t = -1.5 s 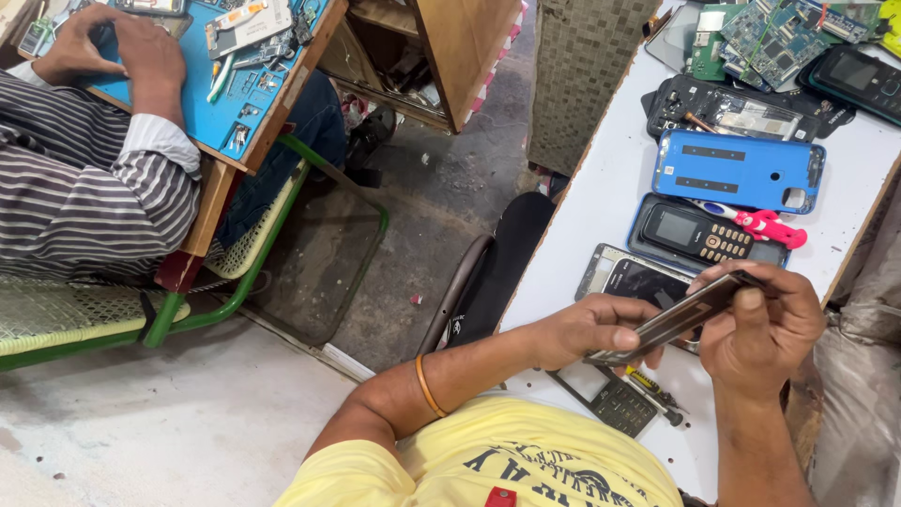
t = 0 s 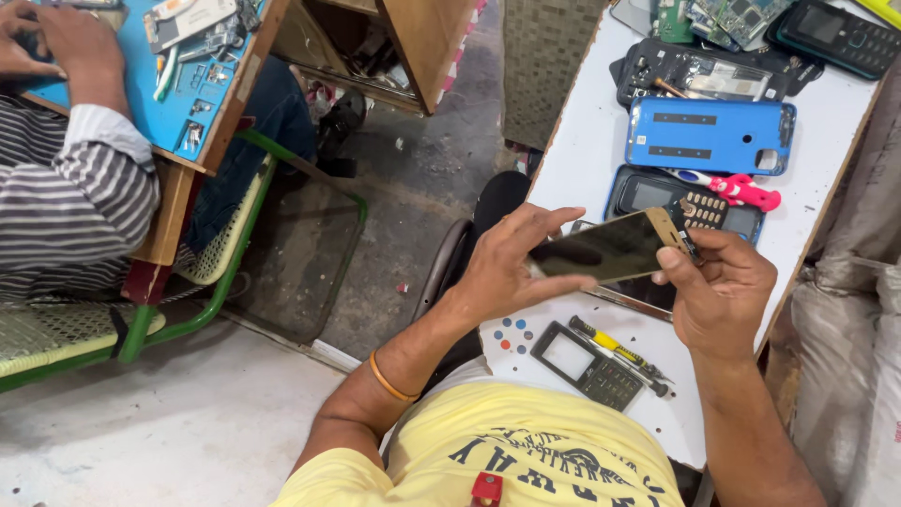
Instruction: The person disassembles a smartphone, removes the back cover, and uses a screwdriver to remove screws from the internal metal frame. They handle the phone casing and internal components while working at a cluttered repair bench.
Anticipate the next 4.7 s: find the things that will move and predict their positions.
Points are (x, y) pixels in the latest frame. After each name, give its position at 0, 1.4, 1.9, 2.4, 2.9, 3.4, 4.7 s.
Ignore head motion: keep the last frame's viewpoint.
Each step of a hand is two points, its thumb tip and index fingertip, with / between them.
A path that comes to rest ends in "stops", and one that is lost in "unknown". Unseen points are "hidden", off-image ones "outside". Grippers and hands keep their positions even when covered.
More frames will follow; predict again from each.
gold phone display panel: (608, 249) (614, 310) (619, 306) (633, 288) (629, 295) (631, 300) (673, 257)
left hand: (586, 289)/(579, 210) (637, 274)/(630, 265) (632, 272)/(627, 269) (604, 239)/(607, 242) (592, 232)/(592, 233) (591, 240)/(595, 233) (615, 271)/(620, 231)
right hand: (670, 256)/(687, 233) (668, 278)/(673, 273) (677, 273)/(668, 263) (646, 286)/(646, 257) (641, 289)/(639, 264) (646, 292)/(641, 267) (701, 247)/(690, 236)

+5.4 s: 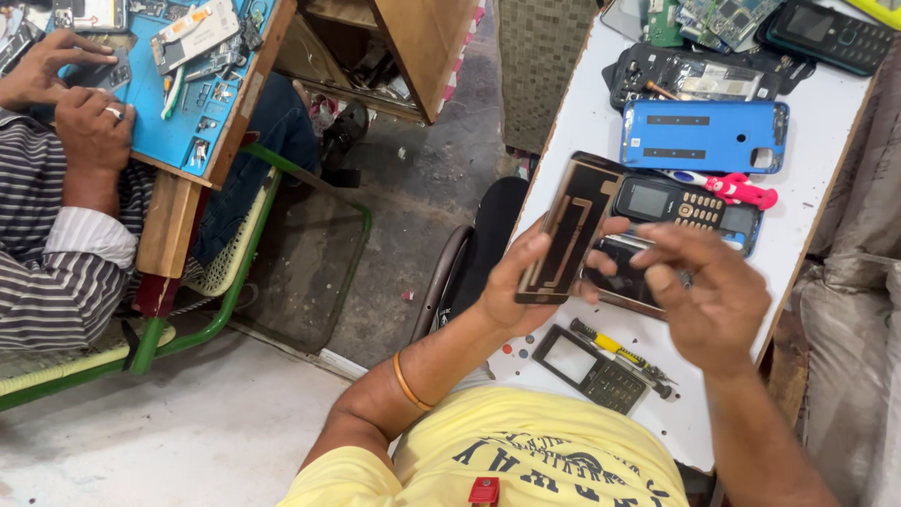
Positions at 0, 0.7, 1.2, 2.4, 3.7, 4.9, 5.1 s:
gold phone display panel: (570, 230) (565, 255) (564, 256) (577, 285) (568, 251) (589, 272) (588, 275)
left hand: (539, 234)/(593, 204) (534, 273)/(604, 240) (530, 272)/(600, 243) (533, 313)/(596, 274) (523, 251)/(606, 241) (569, 271)/(625, 247) (569, 274)/(631, 244)
right hand: (652, 269)/(658, 229) (617, 223)/(626, 212) (604, 225)/(610, 214) (620, 278)/(630, 262) (651, 234)/(644, 187) (651, 225)/(652, 213) (647, 230)/(653, 219)

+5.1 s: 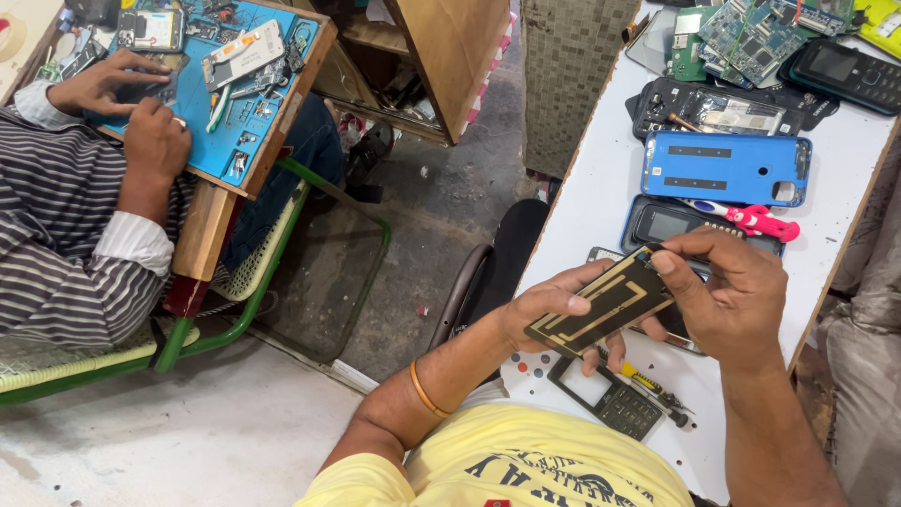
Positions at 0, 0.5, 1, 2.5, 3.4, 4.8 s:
gold phone display panel: (602, 301) (599, 314) (609, 253) (605, 218) (596, 229) (594, 232)
left hand: (584, 299)/(645, 273) (586, 301)/(652, 312) (586, 288)/(619, 226) (564, 227)/(574, 191) (547, 188)/(550, 167) (547, 179)/(554, 174)
right hand: (662, 260)/(668, 249) (655, 266)/(659, 262) (666, 262)/(673, 243) (644, 258)/(646, 235) (637, 264)/(641, 244) (619, 272)/(619, 260)

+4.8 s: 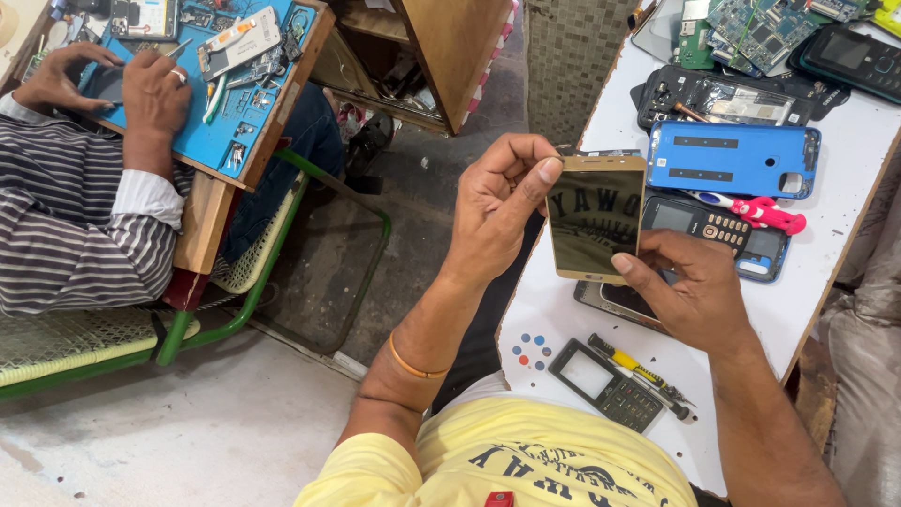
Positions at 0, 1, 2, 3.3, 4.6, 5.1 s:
gold phone display panel: (595, 220) (612, 214) (630, 201) (610, 213) (601, 215) (595, 214)
left hand: (548, 165)/(556, 161) (563, 173)/(573, 135) (591, 212)/(587, 191) (568, 188)/(564, 176) (557, 170)/(560, 164) (543, 166)/(548, 166)
right hand: (621, 260)/(621, 248) (639, 255)/(631, 242) (656, 226)/(664, 214) (632, 242)/(638, 228) (630, 247)/(633, 234) (627, 248)/(629, 234)

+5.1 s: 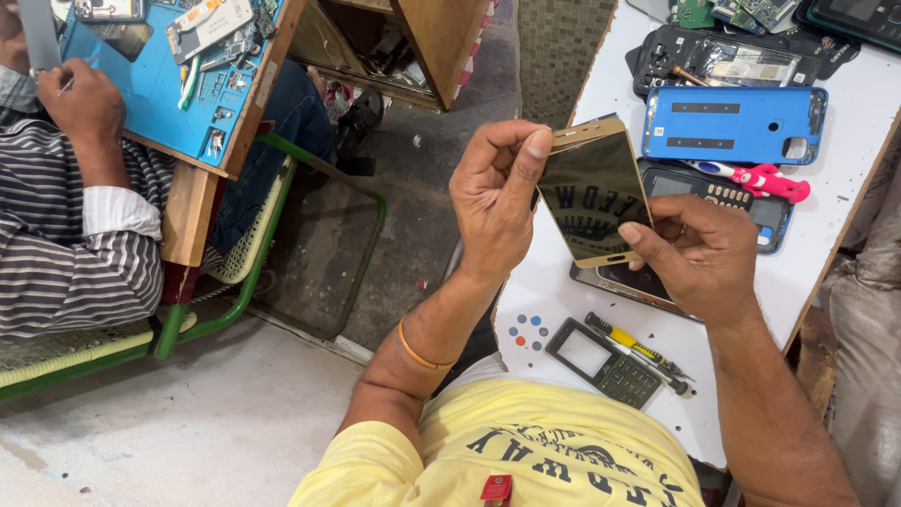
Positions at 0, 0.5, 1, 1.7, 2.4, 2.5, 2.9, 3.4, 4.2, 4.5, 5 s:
gold phone display panel: (595, 194) (615, 189) (609, 191) (579, 194) (648, 143) (652, 145) (764, 157) (722, 174) hidden hidden hidden
white smartphone with dark screen: (641, 279) (641, 279) (641, 279) (641, 279) (641, 279) (641, 279) (641, 279) (659, 275) (549, 208) (546, 202) (524, 177)
black-edged metal phone midframe: (635, 284) (635, 284) (635, 284) (635, 284) (635, 284) (635, 284) (635, 284) (635, 284) (648, 246) (644, 247) (825, 273)
left hand: (537, 145)/(543, 145) (574, 187)/(564, 162) (580, 193)/(547, 136) (557, 138)/(528, 85) (588, 194)/(596, 170) (593, 193)/(599, 167) (626, 268)/(630, 222) (620, 301)/(645, 244) (525, 241)/(499, 199) (521, 235)/(493, 190) (498, 211)/(465, 166)
right hand: (630, 228)/(632, 213) (637, 219)/(638, 202) (632, 221)/(632, 202) (609, 237)/(606, 229) (648, 218)/(651, 166) (640, 218)/(654, 168) (791, 190)/(809, 164) (771, 213)/(790, 192) (673, 301)/(717, 248) (667, 307)/(711, 250) (813, 335)/(840, 269)

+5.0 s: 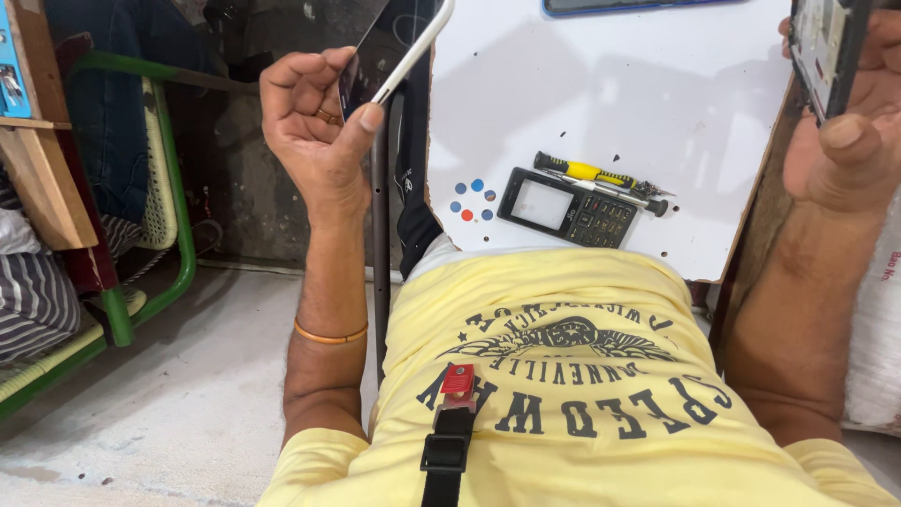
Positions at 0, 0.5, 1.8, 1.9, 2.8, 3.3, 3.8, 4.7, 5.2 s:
white smartphone with dark screen: (394, 51) (410, 54) (577, 97) (619, 132) (792, 120) (654, 96) hidden hidden hidden
black-edged metal phone midframe: (825, 42) (625, 79) (607, 79) (607, 79) (607, 98) (486, 58) (617, 114) (673, 96) (669, 99)
left hand: (378, 109)/(315, 63) (381, 110)/(322, 62) (535, 158)/(504, 98) (573, 185)/(558, 120) (551, 154)/(592, 48) (404, 79)/(517, 30) (516, 102)/(624, 127) (567, 136)/(586, 105) (567, 138)/(576, 128)
right hand: (815, 136)/(846, 29) (668, 148)/(713, 97) (618, 173)/(685, 47) (618, 185)/(675, 68) (752, 171)/(822, 103) (638, 166)/(702, 72) (692, 133)/(687, 89) (723, 102)/(721, 98) (705, 118)/(712, 101)

